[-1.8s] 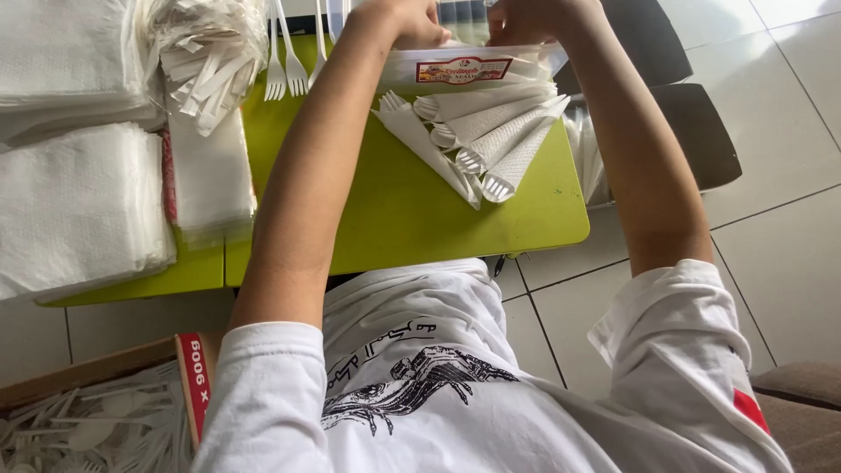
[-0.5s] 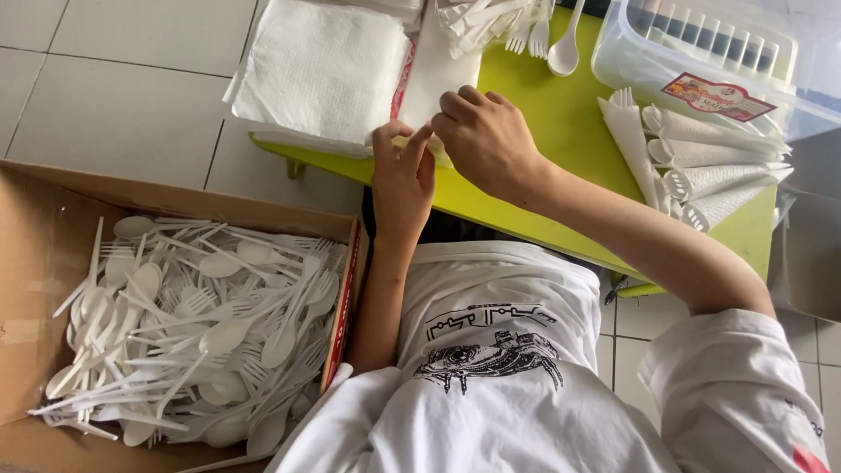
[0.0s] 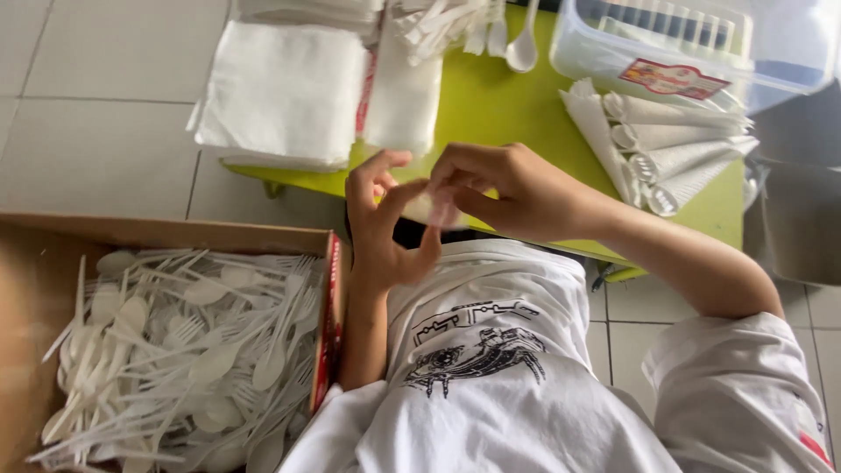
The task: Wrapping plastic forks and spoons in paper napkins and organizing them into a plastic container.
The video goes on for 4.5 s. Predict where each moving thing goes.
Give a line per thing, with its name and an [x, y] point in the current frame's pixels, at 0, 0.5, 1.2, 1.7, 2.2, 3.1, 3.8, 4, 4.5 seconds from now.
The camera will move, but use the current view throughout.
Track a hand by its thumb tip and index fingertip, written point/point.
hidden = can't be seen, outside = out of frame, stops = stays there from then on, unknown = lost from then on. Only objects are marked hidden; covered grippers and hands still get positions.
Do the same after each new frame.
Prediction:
napkin-wrapped fork and spoon: [692, 181] [692, 181] [681, 180] [687, 201] [615, 199] [569, 183] [556, 187] [553, 186] [548, 182]
clear plastic sleeve: [427, 204] [568, 210] [654, 171] [605, 215] [552, 263] [490, 266] [484, 271] [476, 267] [466, 258]
left hand: [440, 219]/[432, 184] [558, 195]/[547, 182] [630, 195]/[696, 190] [662, 192]/[669, 205] [606, 211]/[589, 206] [512, 212]/[502, 207] [518, 226]/[506, 221] [506, 218]/[492, 211] [483, 174]/[476, 168]
right hand: [454, 192]/[437, 193] [720, 135]/[710, 119] [743, 170]/[744, 160] [764, 185]/[760, 176] [732, 176]/[727, 173] [708, 149]/[719, 101] [655, 149]/[648, 142] [675, 151]/[669, 142] [659, 191]/[653, 193]

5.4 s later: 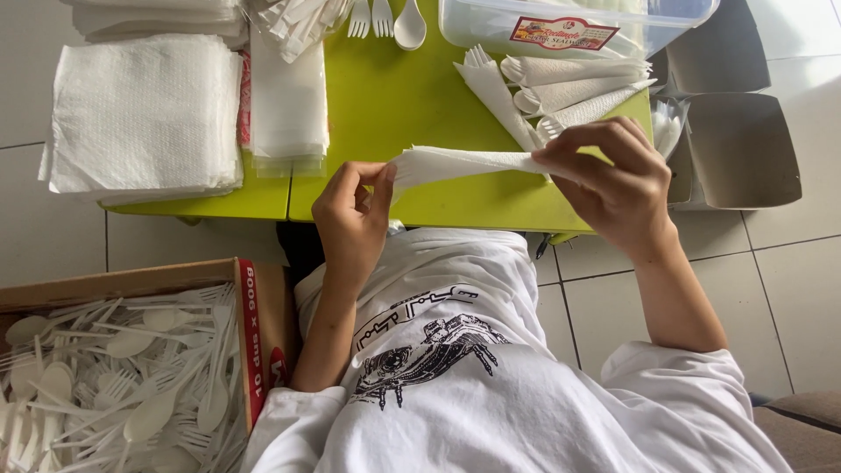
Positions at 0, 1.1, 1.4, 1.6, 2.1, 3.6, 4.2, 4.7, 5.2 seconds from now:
napkin-wrapped fork and spoon: [460, 163] [463, 188] [450, 181] [442, 179] [439, 163] [429, 170] [426, 167] [579, 69] [629, 146]
clear plastic sleeve: [392, 234] [388, 256] [386, 254] [382, 253] [382, 249] [371, 247] [360, 250] [404, 222] [412, 211]
left hand: [393, 170]/[389, 171] [384, 189]/[385, 183] [373, 182]/[371, 178] [364, 178]/[362, 177] [360, 175]/[358, 157] [361, 175]/[360, 173] [350, 176]/[351, 168] [353, 188]/[379, 170] [420, 196]/[400, 156]
right hand: [549, 154]/[537, 163] [551, 182]/[555, 173] [551, 191]/[541, 181] [541, 195]/[530, 189] [546, 164]/[533, 165] [520, 142]/[518, 148] [519, 143]/[514, 147] [510, 155]/[507, 144] [465, 182]/[473, 170]

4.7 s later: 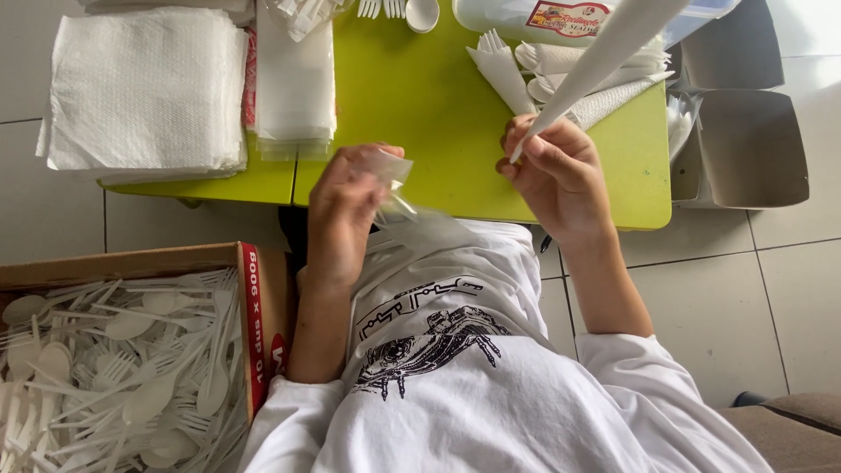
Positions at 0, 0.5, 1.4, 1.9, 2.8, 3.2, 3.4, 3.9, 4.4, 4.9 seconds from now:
napkin-wrapped fork and spoon: [602, 59] [655, 141] [644, 209] [595, 197] [627, 207] [620, 189] [620, 149] [593, 131] [572, 121] [528, 129]
clear plastic sleeve: [414, 214] [425, 202] hidden hidden [460, 202] [454, 206] [450, 213] [450, 222] [456, 223] [464, 222]
left hand: [362, 177]/[389, 159] [431, 188]/[412, 145] [411, 178]/[388, 136] [397, 302]/[386, 290] [445, 203]/[447, 181] [437, 209]/[443, 179] [442, 212]/[440, 183] [443, 205]/[444, 195] [441, 200]/[444, 185] [456, 208]/[458, 183]
right hand: [524, 148]/[521, 136] [478, 174]/[486, 162] [494, 190]/[501, 181] [464, 192]/[471, 184] [470, 177]/[479, 165] [467, 188]/[475, 176] [463, 200]/[470, 189] [452, 199]/[455, 185] [474, 178]/[461, 153] [629, 146]/[653, 68]

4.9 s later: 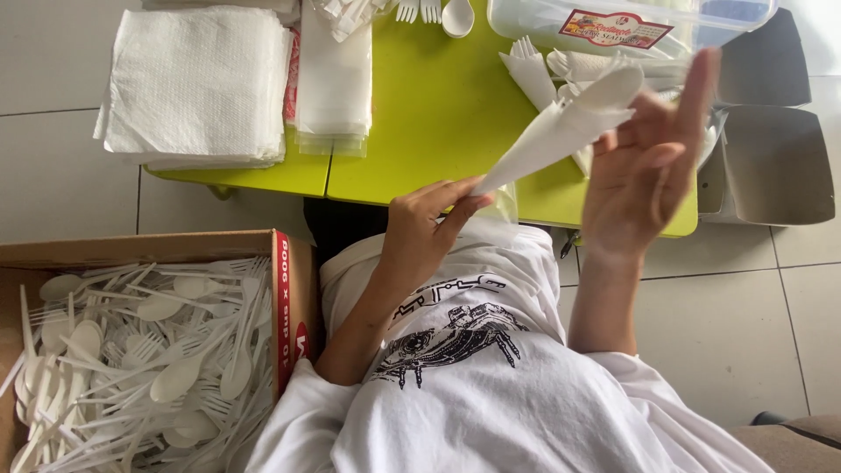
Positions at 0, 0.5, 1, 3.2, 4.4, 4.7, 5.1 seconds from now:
napkin-wrapped fork and spoon: [559, 131] [502, 183] [474, 200] outside stops
clear plastic sleeve: [490, 221] [499, 223] [488, 210] outside stops
left hand: [487, 204]/[489, 181] [501, 205]/[494, 177] [472, 181]/[456, 134] [224, 138]/[214, 109] [265, 141]/[210, 112] [292, 151]/[301, 137] [319, 136]/[320, 136]
right hand: [663, 148]/[688, 74] [525, 158]/[525, 131] [487, 197]/[482, 127] [402, 4]/outside [315, 107]/[299, 62] [332, 139]/[318, 98] [340, 141]/[343, 135]

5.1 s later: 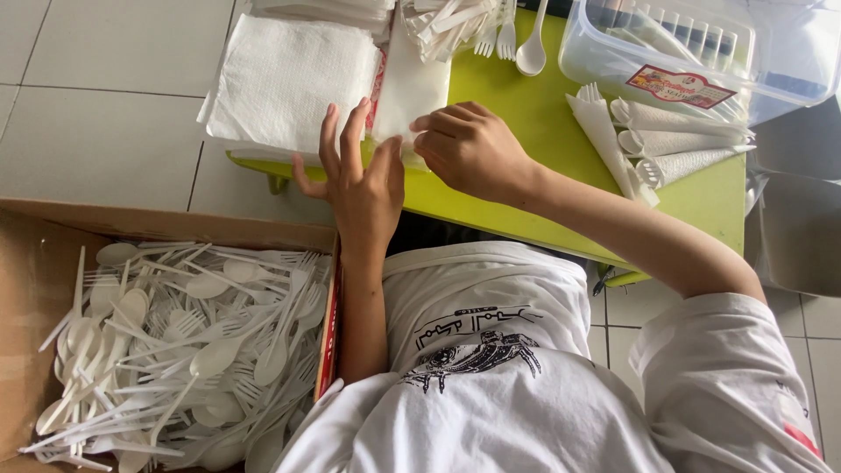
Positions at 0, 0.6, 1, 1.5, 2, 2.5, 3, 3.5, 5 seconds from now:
napkin-wrapped fork and spoon: [605, 138] [605, 138] [605, 138] [613, 151] [607, 150] [605, 151] [594, 175] [580, 197] [810, 157]
clear plastic sleeve: [411, 102] [565, 265] [596, 257] [517, 195] [493, 190] [485, 176] [473, 180] [469, 210] [694, 171]
left hand: [400, 142]/[402, 142] [557, 277]/[556, 265] [611, 207]/[611, 205] [570, 117]/[607, 99] [585, 104]/[597, 94] [574, 94]/[572, 103] [556, 126]/[570, 128] [534, 166]/[538, 171] [740, 160]/[786, 117]

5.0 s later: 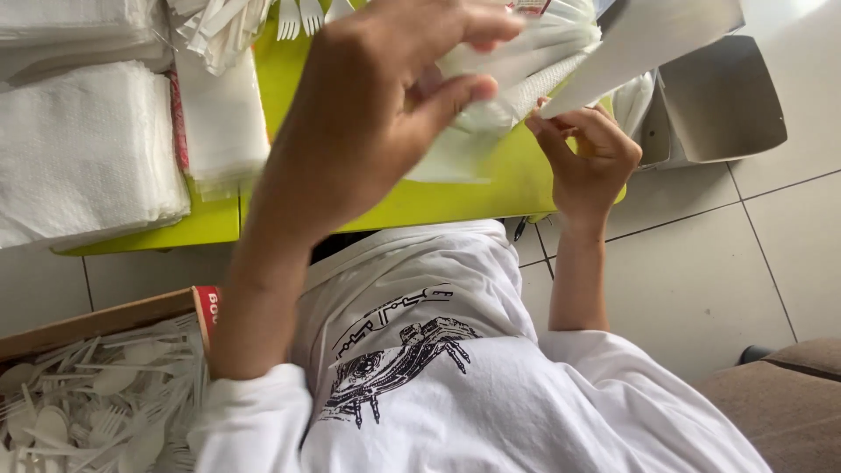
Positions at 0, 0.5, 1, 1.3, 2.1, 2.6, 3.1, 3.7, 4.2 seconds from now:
napkin-wrapped fork and spoon: [637, 42] [640, 164] [613, 151] [589, 180] [550, 186] [542, 133] [494, 133] [472, 146] [426, 193]
clear plastic sleeve: [467, 118] [418, 200] [431, 227] [427, 230] [418, 234] [424, 229] [424, 241] [442, 245] [439, 250]
left hand: [496, 94]/[505, 33] [421, 216]/[365, 150] [428, 219]/[438, 203] [426, 217]/[417, 187] [421, 205]/[419, 187] [423, 201]/[418, 184] [432, 209]/[425, 187] [435, 218]/[439, 196] [437, 218]/[443, 199]
right hand: [531, 113]/[546, 130] [481, 153]/[498, 136] [445, 184]/[462, 172] [445, 208]/[455, 198] [437, 201]/[439, 182] [449, 188]/[453, 171] [484, 157]/[480, 134] [510, 115]/[519, 88] [436, 156]/[441, 132]

